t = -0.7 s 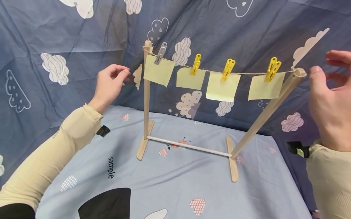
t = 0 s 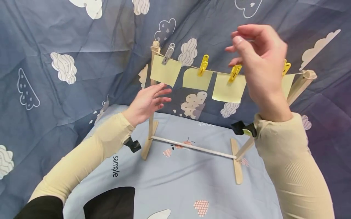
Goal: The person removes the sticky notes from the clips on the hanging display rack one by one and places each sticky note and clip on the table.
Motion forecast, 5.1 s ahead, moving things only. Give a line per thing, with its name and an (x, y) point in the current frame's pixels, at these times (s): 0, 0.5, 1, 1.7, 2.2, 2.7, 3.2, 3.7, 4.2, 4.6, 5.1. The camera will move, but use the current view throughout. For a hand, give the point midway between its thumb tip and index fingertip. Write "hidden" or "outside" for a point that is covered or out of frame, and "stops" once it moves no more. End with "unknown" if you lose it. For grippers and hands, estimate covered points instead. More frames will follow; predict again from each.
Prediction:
gray clothespin: (168, 54) (168, 54) (168, 54) (167, 57) (167, 57) (168, 57) (169, 54) (172, 50) (174, 49) (176, 50) (184, 53)
left hand: (171, 86) (170, 81) (169, 80) (168, 80) (168, 80) (168, 80) (168, 81) (168, 81) (167, 82) (166, 83) (163, 86)
right hand: (242, 35) (186, 52) (180, 47) (174, 43) (170, 46) (171, 45) (174, 42) (177, 38) (181, 37) (182, 39) (191, 43)

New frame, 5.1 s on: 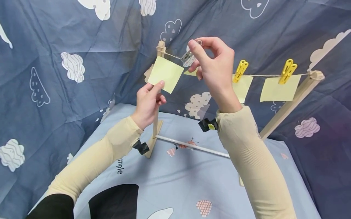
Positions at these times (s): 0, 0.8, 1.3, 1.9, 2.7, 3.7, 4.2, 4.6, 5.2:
yellow sticky note: (166, 75) (170, 86) (174, 93) (176, 108) (171, 123) (170, 138) (169, 147) (168, 154) (168, 157)
gray clothespin: (189, 54) (218, 76) (235, 92) (246, 110) (246, 131) (239, 152) (235, 159) (232, 166) (226, 173)
left hand: (167, 86) (170, 91) (170, 98) (172, 110) (170, 125) (168, 139) (168, 146) (168, 153) (169, 155)
right hand: (196, 44) (226, 67) (242, 83) (256, 102) (255, 126) (250, 148) (245, 156) (242, 164) (235, 172)

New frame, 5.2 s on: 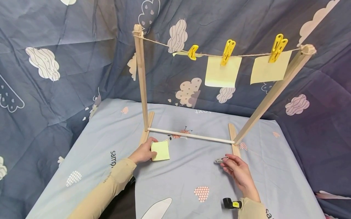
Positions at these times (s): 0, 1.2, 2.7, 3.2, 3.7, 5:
gray clothespin: (220, 161) (218, 168) (218, 174) stops
yellow sticky note: (184, 54) (184, 54) (184, 54) (184, 54) (184, 54) (183, 65)
left hand: (162, 148) (162, 150) (165, 146) (166, 103) (175, 70) (188, 68)
right hand: (229, 158) (226, 165) (235, 126) (226, 88) (209, 58) (196, 42)

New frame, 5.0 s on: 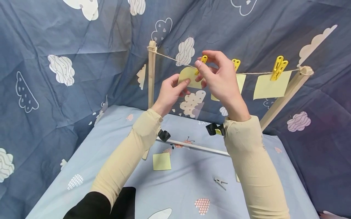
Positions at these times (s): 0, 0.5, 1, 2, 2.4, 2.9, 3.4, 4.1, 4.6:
yellow sticky note: (190, 77) (191, 79) (191, 80) (193, 82) (193, 83) (192, 84) (192, 86) (187, 91) (182, 97)
yellow clothespin: (202, 63) (202, 64) (202, 65) (201, 64) (202, 62) (203, 61) (208, 63) (214, 73) (227, 82)
left hand: (195, 80) (195, 82) (194, 82) (194, 84) (194, 86) (193, 87) (193, 89) (189, 93) (185, 99)
right hand: (204, 58) (203, 61) (202, 61) (205, 55) (207, 51) (207, 50) (215, 52) (224, 63) (238, 74)

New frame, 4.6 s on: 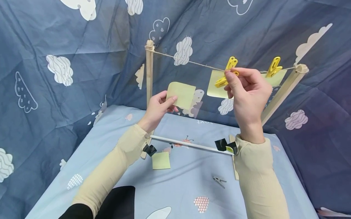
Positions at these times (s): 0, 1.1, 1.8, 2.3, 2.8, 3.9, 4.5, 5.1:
yellow sticky note: (180, 96) (177, 109) (173, 116) (174, 125) (176, 135) (178, 167) (173, 176) (172, 180)
yellow clothespin: (224, 81) (252, 99) (254, 108) (249, 118) (241, 128) (218, 156) (208, 171) (206, 180)
left hand: (183, 98) (176, 112) (173, 119) (174, 126) (176, 134) (178, 165) (174, 173) (173, 176)
right hand: (234, 72) (261, 92) (262, 104) (255, 118) (247, 131) (225, 161) (214, 176) (213, 184)

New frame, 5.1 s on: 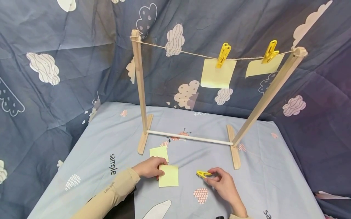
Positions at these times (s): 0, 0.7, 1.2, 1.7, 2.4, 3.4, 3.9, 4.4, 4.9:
yellow clothespin: (203, 175) (204, 179) (203, 180) stops
left hand: (171, 171) (173, 170) (175, 168) (174, 171) (176, 160) (179, 92) (202, 86) (214, 84) (217, 84)
right hand: (212, 176) (213, 182) (211, 184) (211, 184) (219, 171) (251, 90) (244, 48) (233, 44) (228, 45)

